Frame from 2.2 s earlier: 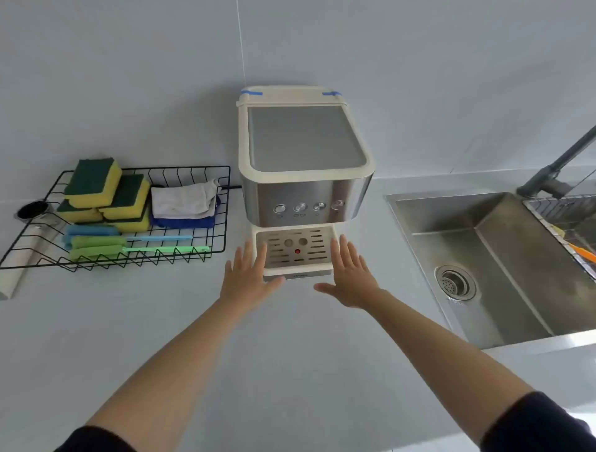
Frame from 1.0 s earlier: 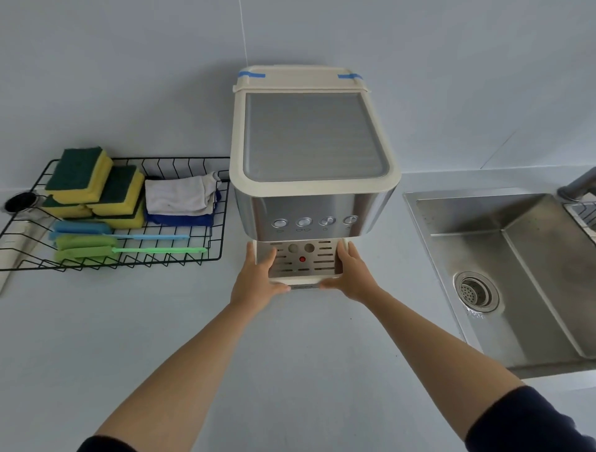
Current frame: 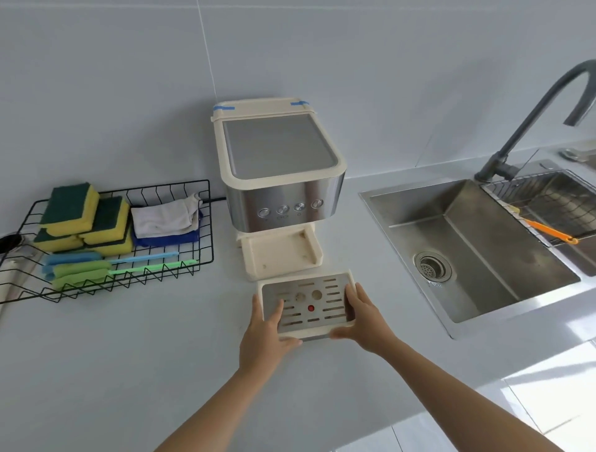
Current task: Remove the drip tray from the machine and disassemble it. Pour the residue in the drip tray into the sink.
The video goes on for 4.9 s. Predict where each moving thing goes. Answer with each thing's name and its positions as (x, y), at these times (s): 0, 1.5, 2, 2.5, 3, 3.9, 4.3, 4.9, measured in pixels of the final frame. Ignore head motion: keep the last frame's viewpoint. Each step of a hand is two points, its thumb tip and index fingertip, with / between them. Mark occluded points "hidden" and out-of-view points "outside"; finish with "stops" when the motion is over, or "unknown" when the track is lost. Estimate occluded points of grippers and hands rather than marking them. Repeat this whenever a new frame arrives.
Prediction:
cream plastic drip tray: (308, 307) (388, 342) stops
perforated metal grate: (308, 302) (390, 337) (385, 335) (386, 333) (380, 282) (368, 282) stops
left hand: (302, 336)/(280, 293) (390, 358)/(368, 325) (391, 364)/(372, 327) (390, 359)/(371, 330) (382, 301)/(365, 280) (368, 297)/(361, 276) (369, 293)/(356, 261) (390, 353)/(340, 305)
right hand: (327, 331)/(337, 281) (407, 357)/(391, 312) (403, 359)/(383, 327) (406, 357)/(387, 326) (397, 301)/(384, 277) (382, 296)/(366, 270) (380, 292)/(368, 260) (411, 343)/(403, 287)

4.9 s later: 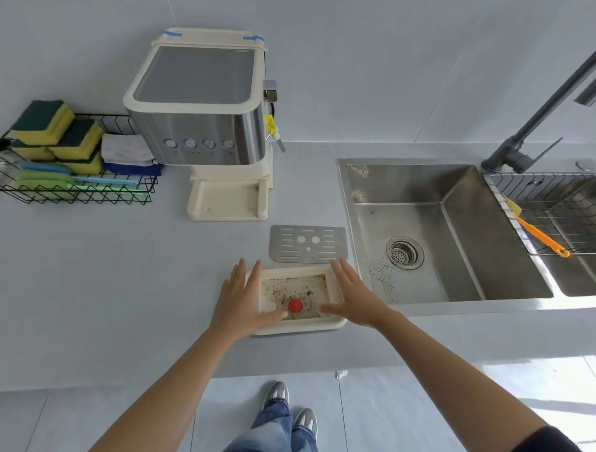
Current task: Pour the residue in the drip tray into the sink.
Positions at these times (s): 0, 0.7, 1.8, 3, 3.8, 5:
cream plastic drip tray: (295, 300) (300, 288) (350, 232) (464, 208) (452, 194) (442, 202)
left hand: (287, 309)/(257, 255) (290, 322)/(262, 268) (335, 257)/(322, 205) (470, 228)/(448, 186) (456, 198)/(443, 166) (450, 181)/(411, 189)
right hand: (313, 306)/(331, 255) (314, 322)/(345, 257) (359, 266)/(382, 224) (486, 235)/(482, 196) (466, 215)/(467, 195) (465, 193)/(465, 213)

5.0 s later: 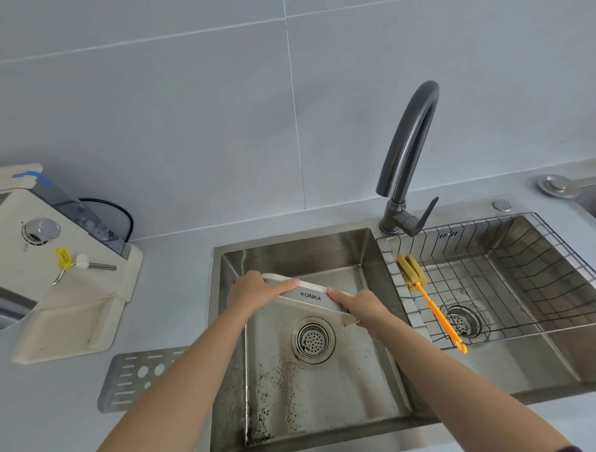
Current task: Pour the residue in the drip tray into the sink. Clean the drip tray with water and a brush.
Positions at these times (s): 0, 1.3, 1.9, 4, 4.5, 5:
cream plastic drip tray: (309, 296) (321, 335) (319, 309) (339, 265) (338, 267) (340, 270)
left hand: (299, 279)/(270, 286) (309, 319)/(294, 334) (305, 305)/(279, 297) (294, 259)/(298, 261) (294, 260)/(295, 261) (296, 263)/(299, 266)
right hand: (326, 287)/(339, 305) (335, 319)/(355, 338) (334, 300)/(355, 289) (422, 195)/(424, 204) unknown

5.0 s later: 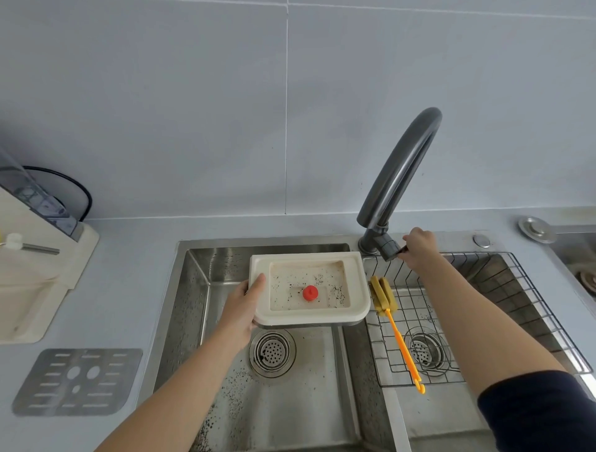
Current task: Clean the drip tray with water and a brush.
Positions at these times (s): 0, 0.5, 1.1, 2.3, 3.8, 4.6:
cream plastic drip tray: (309, 289) (310, 292) (308, 300) (319, 298) (365, 285) (345, 278)
sponge brush with orange handle: (397, 334) (397, 334) (397, 334) (390, 308) (377, 300) (369, 301)
left hand: (263, 275)/(266, 278) (264, 277)/(267, 281) (261, 285)/(266, 286) (273, 279)/(276, 279) (320, 264)/(323, 261) (301, 252)/(305, 250)
right hand: (407, 233)/(406, 231) (409, 235)/(408, 234) (391, 303)/(394, 306) (453, 383)/(421, 342) (444, 442)/(412, 362) (452, 331)/(401, 291)

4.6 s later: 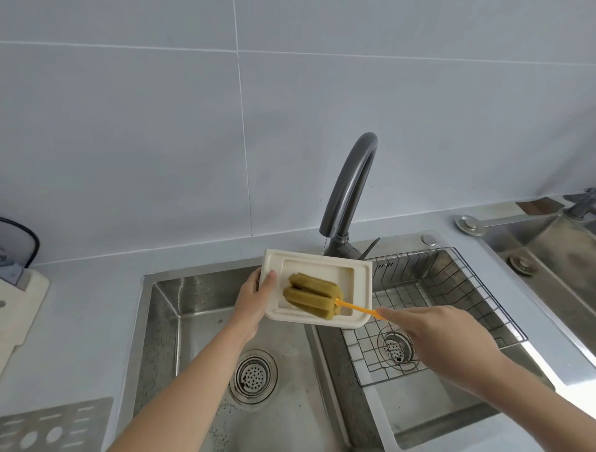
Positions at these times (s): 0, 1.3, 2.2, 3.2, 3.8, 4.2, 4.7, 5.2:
cream plastic drip tray: (317, 288) (267, 280) (291, 272) (312, 276) (342, 288) (352, 296) (354, 262) (330, 261)
sponge brush with orange handle: (340, 303) (312, 283) (338, 310) (358, 323) (383, 293) (368, 298) (357, 286) (357, 291)
left hand: (273, 269)/(277, 266) (239, 252)/(234, 249) (263, 252)/(254, 242) (289, 250)/(276, 236) (302, 256)/(307, 257) (311, 267)/(319, 269) (310, 236)/(320, 241) (292, 233)/(294, 230)
right hand: (412, 319)/(366, 290) (375, 292)/(338, 275) (398, 342)/(358, 307) (425, 354)/(381, 318) (432, 332)/(404, 304) (419, 348)/(390, 301) (417, 327)/(376, 288) (439, 349)/(393, 309)

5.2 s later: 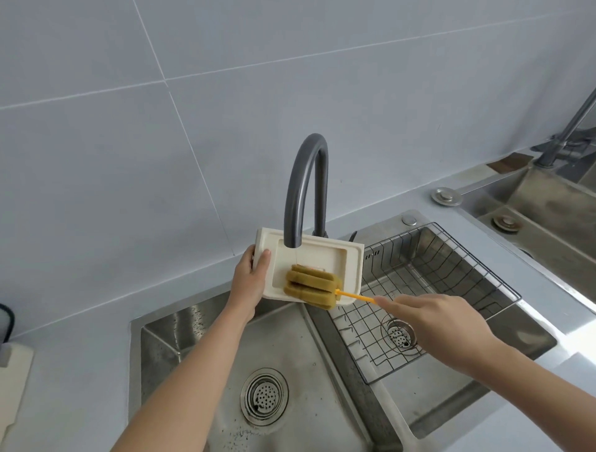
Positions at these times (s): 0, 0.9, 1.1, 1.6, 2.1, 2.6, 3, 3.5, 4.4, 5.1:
cream plastic drip tray: (309, 267) (283, 258) (278, 261) (265, 267) (247, 266) (244, 281) (254, 289) (272, 294) stops
sponge brush with orange handle: (339, 293) (361, 298) (368, 284) (326, 279) (326, 298) (339, 300) (387, 294) (359, 317) (371, 331) (371, 331)
left hand: (266, 248)/(268, 244) (245, 244)/(241, 241) (239, 246)/(234, 242) (228, 253)/(223, 249) (205, 251)/(200, 249) (195, 272)/(199, 271) (201, 286)/(212, 291) (219, 293)/(229, 296) (219, 292)/(229, 294) (219, 295)/(229, 300)
right hand: (429, 333)/(378, 303) (433, 316)/(384, 293) (431, 309)/(395, 284) (382, 310)/(351, 276) (400, 323)/(354, 293) (403, 330)/(363, 303) (428, 326)/(408, 308) (385, 337)/(372, 327) (341, 229)/(347, 239) (328, 230)/(347, 230)

